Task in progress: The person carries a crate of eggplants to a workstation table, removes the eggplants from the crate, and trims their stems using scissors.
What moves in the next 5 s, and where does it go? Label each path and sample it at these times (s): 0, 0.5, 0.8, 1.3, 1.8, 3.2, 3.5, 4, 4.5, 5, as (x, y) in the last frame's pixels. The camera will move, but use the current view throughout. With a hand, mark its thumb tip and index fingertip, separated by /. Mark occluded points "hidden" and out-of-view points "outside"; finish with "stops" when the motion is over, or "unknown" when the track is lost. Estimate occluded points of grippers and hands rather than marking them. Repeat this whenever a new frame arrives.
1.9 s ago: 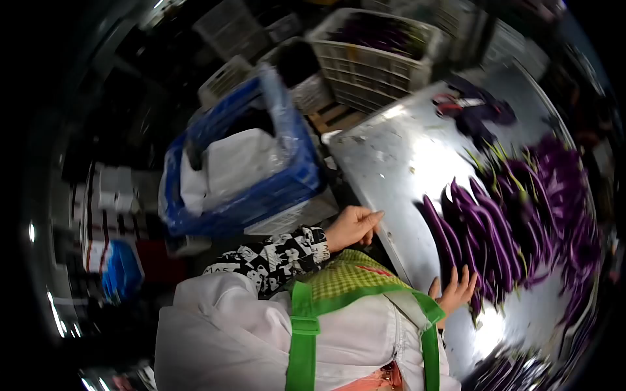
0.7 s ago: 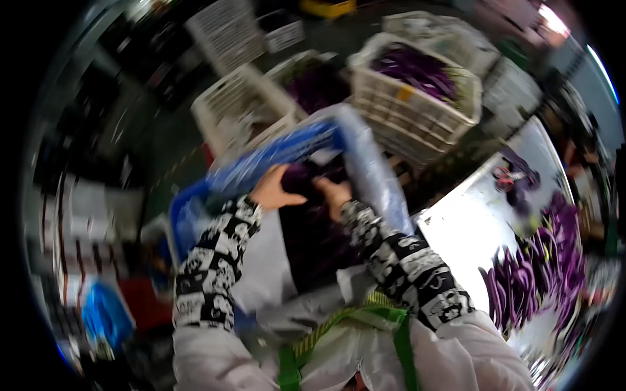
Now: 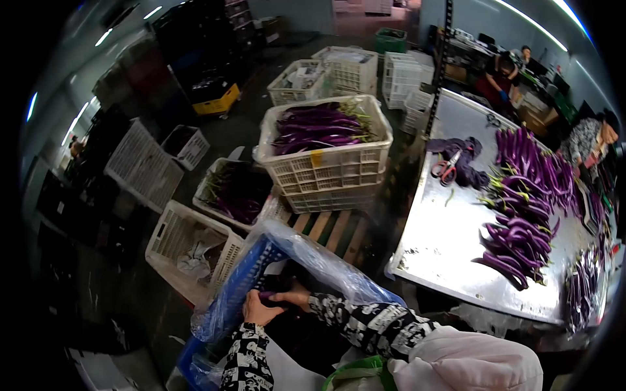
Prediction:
bunch of purple eggplants: (272, 296) (271, 297) (278, 300) (269, 313) (253, 337) (502, 236) (545, 230) (513, 230) (520, 220) (520, 220)
left hand: (283, 310)/(260, 296) (278, 313)/(261, 293) (280, 319)/(266, 293) (274, 332)/(259, 301) (233, 332)/(243, 317) (520, 263)/(492, 212) (562, 221)/(557, 207) (532, 205)/(509, 215) (453, 187)/(441, 181) (437, 182)/(426, 179)
right hand: (271, 298)/(274, 282) (270, 299)/(269, 297) (280, 312)/(274, 309) (287, 339)/(267, 288) (263, 348)/(233, 303) (536, 347)/(546, 317) (576, 261)/(575, 214) (537, 217)/(521, 196) (538, 230)/(539, 214) (534, 284)/(537, 271)

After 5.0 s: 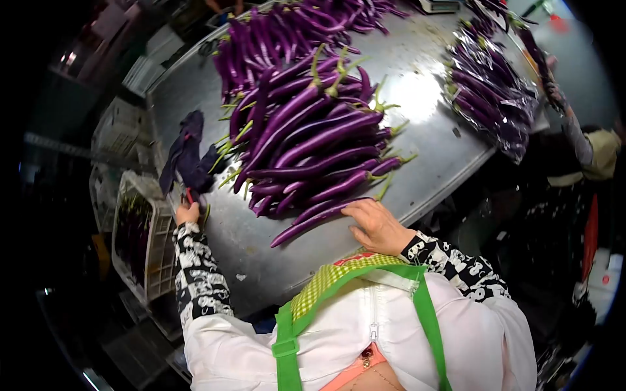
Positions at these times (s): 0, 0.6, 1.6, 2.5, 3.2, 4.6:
red and black scissors: (188, 195) (181, 226) (422, 226) (415, 229) (421, 225) (435, 205)
slender purple eggplant: (318, 219) (318, 219) (347, 223) (361, 236) (424, 235) (424, 235)
small purple eggplant: (333, 192) (333, 192) (333, 192) (333, 192) (335, 206) (343, 228)
long purple eggplant: hidden (349, 188) (349, 188) (349, 188) (349, 188) (369, 210)
left hand: (194, 203)/(188, 210) (195, 218)/(187, 213) (368, 219)/(373, 206) (379, 227)/(382, 212) (372, 202)/(376, 185) (376, 233)/(379, 208)
right hand: (355, 227)/(346, 209) (379, 241)/(373, 219) (416, 233)/(418, 233) (408, 233)/(412, 241) (420, 214)/(409, 230) (428, 201)/(431, 217)

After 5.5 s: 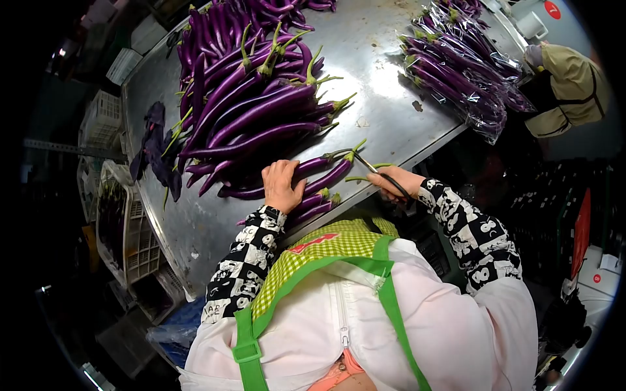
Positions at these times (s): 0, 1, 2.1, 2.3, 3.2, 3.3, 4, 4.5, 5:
red and black scissors: (379, 176) (362, 183) (356, 163) (353, 160) (358, 162) (358, 164) (363, 139) (371, 156) (347, 144)
long dark purple eggplant: (256, 142) (256, 142) (260, 153) (266, 155) (285, 173) (285, 174) (291, 176) (289, 185) hidden
left hand: (302, 180)/(299, 163) (301, 180)/(299, 169) (278, 146)/(282, 134) (284, 155)/(284, 140) (301, 172)/(296, 164) (301, 174)/(295, 164) (307, 174)/(294, 161) (307, 183)/(292, 171) (258, 141)/(262, 129)
right hand: (368, 176)/(381, 190) (349, 177)/(357, 197) (350, 150)/(348, 172) (349, 147)/(348, 170) (348, 159)/(361, 178) (348, 163)/(362, 180) (351, 135)/(368, 155) (363, 147)/(365, 168) (334, 130)/(342, 155)

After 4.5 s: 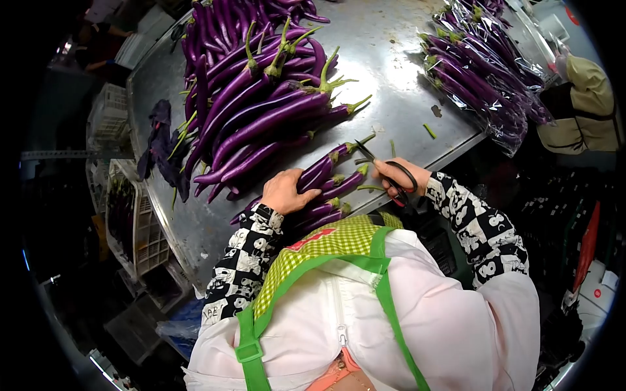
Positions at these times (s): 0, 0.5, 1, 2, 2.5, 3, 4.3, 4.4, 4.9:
red and black scissors: (383, 169) (359, 157) (385, 145) (384, 190) (390, 211) (366, 207) (363, 128) (367, 133) (383, 155)
thick purple eggplant: (266, 123) (268, 124) (277, 140) (275, 162) (277, 176) (293, 188) hidden hidden hidden
glossy purple eggplant: hidden hidden (291, 140) (291, 140) (291, 140) (291, 140) (290, 147) (291, 149) (311, 182)
left hand: (317, 193)/(301, 179) (266, 152)/(270, 139) (268, 164)/(270, 149) (274, 193)/(272, 177) (298, 187)/(295, 164) (314, 188)/(301, 185) (300, 152)/(295, 129) (303, 158)/(298, 134) (317, 167)/(308, 144)
right hand: (376, 160)/(377, 179) (346, 142)/(354, 167) (375, 141)/(385, 159) (377, 197)/(388, 191) (381, 217)/(387, 216) (365, 197)/(354, 205) (353, 132)/(367, 135) (358, 137)/(371, 141) (376, 160)/(384, 171)

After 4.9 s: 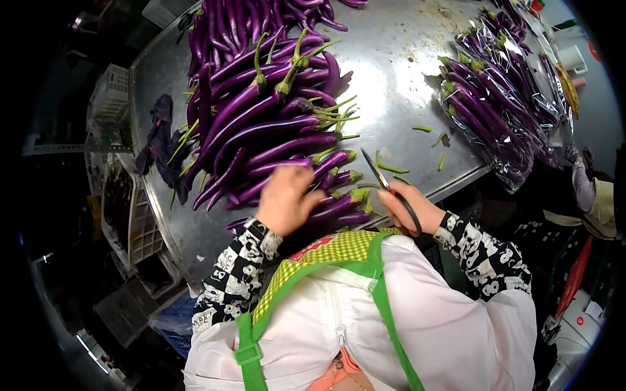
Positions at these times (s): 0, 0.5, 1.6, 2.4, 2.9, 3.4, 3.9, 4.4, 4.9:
red and black scissors: (387, 190) (354, 168) (388, 179) (351, 176) (359, 165) (366, 163) (365, 178) (383, 171) (381, 175)
long curved purple eggplant: (260, 130) (272, 156) (292, 183) (284, 199) hidden hidden hidden hidden hidden
green-stemmed purple eggplant: hidden hidden (293, 160) (293, 160) (290, 162) (288, 166) (289, 183) (286, 172) hidden
long glossy purple eggplant: (230, 129) (230, 129) (230, 129) (230, 129) (230, 129) (230, 129) (230, 129) (251, 127) (299, 169)
left hand: (320, 196)/(313, 172) (289, 154)/(292, 138) (305, 187)/(299, 178) (276, 210)/(276, 193) (290, 169)/(284, 156) (297, 183)/(281, 152) (300, 188)/(292, 171) (264, 132)/(259, 114) (314, 173)/(309, 154)
right hand: (380, 195)/(386, 204) (345, 156)/(342, 178) (381, 186)/(395, 190) (335, 175)/(362, 189) (345, 147)/(350, 172) (352, 154)/(361, 175) (350, 168)/(358, 190) (372, 167)/(383, 184) (369, 180)/(382, 174)

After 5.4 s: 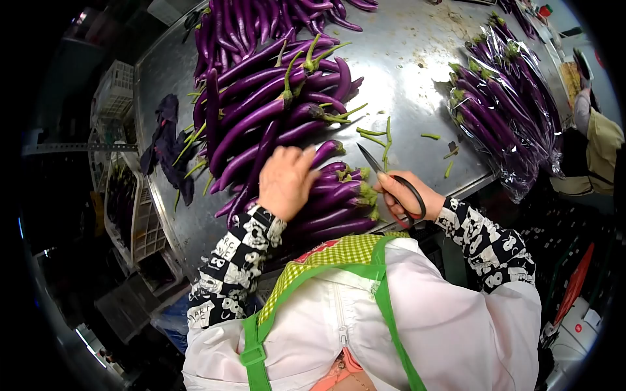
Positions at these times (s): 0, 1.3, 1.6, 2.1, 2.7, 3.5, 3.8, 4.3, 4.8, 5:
red and black scissors: (388, 184) (351, 158) (373, 166) (373, 149) (370, 149) (398, 173) (383, 167) (376, 160) (414, 154) (417, 155)
straight purple eggplant: hidden (261, 147) (261, 147) (261, 147) (269, 150) (222, 152) (163, 206) (186, 223) stops
plump purple eggplant: hidden hidden hidden hidden (281, 158) (281, 158) (281, 158) (269, 154) (345, 134) (359, 165)
left hand: (314, 174)/(314, 153) (311, 129)/(310, 110) (314, 135)/(313, 116) (303, 137)/(293, 111) (266, 165)/(261, 146) (229, 179)/(217, 165) (166, 217)/(163, 212) (265, 172)/(258, 154) (311, 179)/(329, 146) (317, 212)/(344, 177)
right hand: (378, 177)/(384, 197) (349, 137)/(338, 165) (360, 153)/(361, 177) (359, 141)/(370, 162) (354, 143)/(369, 164) (395, 163)/(390, 180) (372, 159)/(382, 176) (364, 155)/(377, 172) (416, 145)/(399, 143) (411, 151)/(394, 139)

